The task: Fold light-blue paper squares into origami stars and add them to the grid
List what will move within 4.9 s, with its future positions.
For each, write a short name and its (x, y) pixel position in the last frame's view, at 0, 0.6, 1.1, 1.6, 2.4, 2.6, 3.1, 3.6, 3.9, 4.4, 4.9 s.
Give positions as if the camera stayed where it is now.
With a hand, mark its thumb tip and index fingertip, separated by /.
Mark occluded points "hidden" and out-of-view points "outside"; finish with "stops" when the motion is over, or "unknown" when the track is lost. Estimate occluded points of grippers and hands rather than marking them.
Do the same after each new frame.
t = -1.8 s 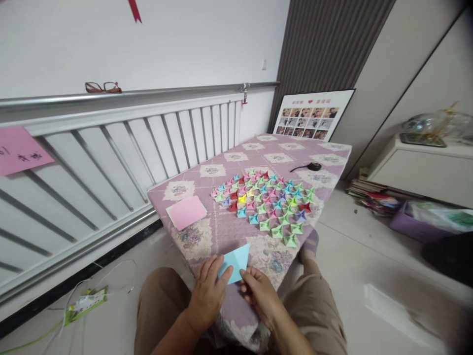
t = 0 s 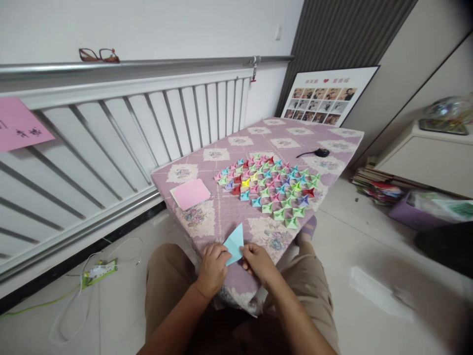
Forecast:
left hand: (222, 262)/(232, 257) (226, 260)/(235, 258) (224, 257)/(230, 254) (223, 250)/(223, 254) (225, 247)/(218, 250) (226, 246)/(219, 250) (226, 246)/(219, 248) (225, 247)/(219, 246) (226, 247)/(228, 245) (230, 256)/(236, 253) (217, 258)/(223, 252)
right hand: (241, 246)/(243, 255) (244, 251)/(248, 257) (247, 260)/(239, 256) (241, 254)/(244, 257) (240, 249)/(245, 255) (240, 249)/(245, 254) (240, 249)/(245, 254) (240, 249)/(245, 254) (240, 248)/(244, 249) (240, 257)/(236, 251) (241, 262)/(236, 254)

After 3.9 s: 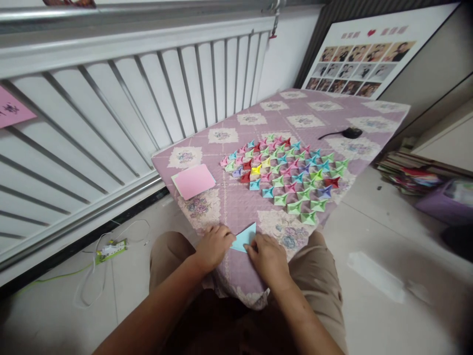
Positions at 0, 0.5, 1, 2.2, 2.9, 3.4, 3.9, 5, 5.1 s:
light-blue paper square: (245, 239) (247, 237) (244, 239) (241, 240) (248, 239) (249, 246) (257, 245) (240, 261) (240, 261)
left hand: (232, 243)/(234, 240) (236, 253)/(244, 251) (222, 254)/(229, 248) (224, 248)/(227, 235) (239, 243)/(238, 237) (234, 245)/(238, 238) (230, 247)/(218, 229) (236, 260)/(240, 255) (236, 260)/(240, 254)
right hand: (248, 245)/(253, 247) (248, 255)/(244, 248) (249, 261)/(244, 251) (250, 247)/(253, 234) (251, 248)/(257, 230) (251, 255)/(253, 256) (257, 258)/(253, 251) (254, 275)/(252, 266) (253, 277)/(251, 268)

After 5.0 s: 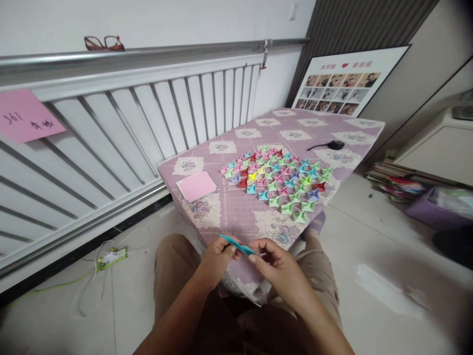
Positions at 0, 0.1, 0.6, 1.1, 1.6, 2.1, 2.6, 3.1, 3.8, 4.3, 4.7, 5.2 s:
light-blue paper square: (239, 247) (239, 247) (237, 250) (240, 253) (245, 252) (246, 245) (244, 240) (249, 248) (253, 256) (249, 253) (249, 259) (249, 257)
left hand: (236, 247)/(239, 244) (236, 247)/(239, 243) (239, 249)/(240, 248) (238, 253)/(240, 252) (236, 255)/(243, 243) (234, 254)/(241, 236) (241, 259)/(250, 252) (242, 259)/(240, 259) (241, 260)/(236, 261) (236, 258)/(235, 261) stops
right hand: (250, 253)/(249, 249) (249, 255)/(248, 251) (245, 261)/(245, 252) (249, 257)/(245, 257) (250, 254)/(250, 263) (250, 253)/(249, 260) (252, 254)/(249, 259) (258, 251)/(253, 250) (262, 249)/(257, 240) (260, 257)/(255, 256) unknown

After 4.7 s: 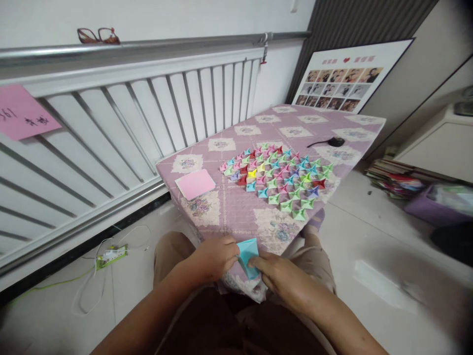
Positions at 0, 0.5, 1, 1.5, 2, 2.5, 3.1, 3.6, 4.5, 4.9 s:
light-blue paper square: (248, 256) (249, 255) (249, 253) (252, 243) (252, 242) (251, 245) (248, 250) (250, 252) (247, 256) (246, 252)
left hand: (235, 257)/(233, 260) (235, 256)/(234, 261) (237, 256)/(235, 259) (238, 249)/(234, 229) (245, 255)/(243, 260) (243, 257)/(240, 266) (245, 258)/(245, 261) (244, 259)/(243, 264) (233, 242)/(234, 248) (233, 243)/(231, 253)

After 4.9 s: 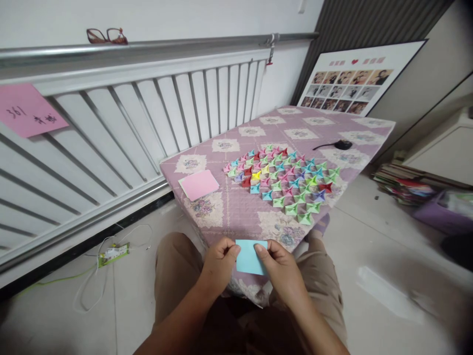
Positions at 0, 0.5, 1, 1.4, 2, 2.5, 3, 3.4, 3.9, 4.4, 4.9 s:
light-blue paper square: (251, 256) (253, 252) (252, 253) (240, 238) (241, 240) (240, 243) (246, 245) (248, 250) (250, 255) (251, 255) (251, 239)
left hand: (238, 246)/(235, 256) (239, 255)/(237, 263) (246, 267)/(246, 269) (241, 252)/(240, 258) (247, 258)/(247, 259) (247, 260)/(244, 264) (246, 261)/(245, 266) (244, 267)/(244, 272) (244, 269)/(245, 275) (241, 266)/(237, 273) (241, 247)/(239, 254)
right hand: (256, 244)/(259, 255) (258, 241)/(260, 251) (255, 240)/(258, 251) (264, 239)/(260, 232) (250, 249)/(254, 261) (258, 244)/(260, 254) (243, 254)/(244, 257) (248, 250)/(249, 252) (246, 256)/(247, 257) (258, 240)/(261, 253) (260, 229)/(260, 230)

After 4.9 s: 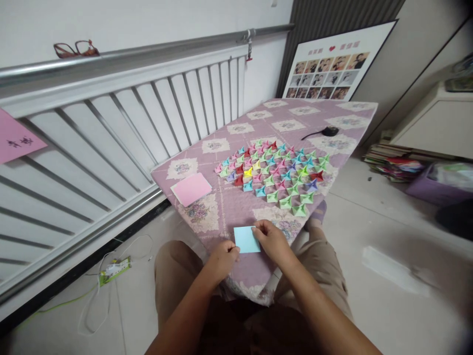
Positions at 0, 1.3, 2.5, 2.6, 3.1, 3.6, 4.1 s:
left hand: (238, 249)/(237, 256) (235, 249)/(242, 244) (240, 262)/(245, 249) (240, 261)/(245, 249) (239, 263)/(244, 249) (238, 250)/(238, 240) (240, 240)/(236, 232)
right hand: (255, 228)/(255, 229) (248, 250)/(248, 251) (245, 233)/(250, 216) (245, 229)/(251, 214) (251, 218)/(252, 213) (249, 232)/(251, 227) (248, 238)/(246, 226)

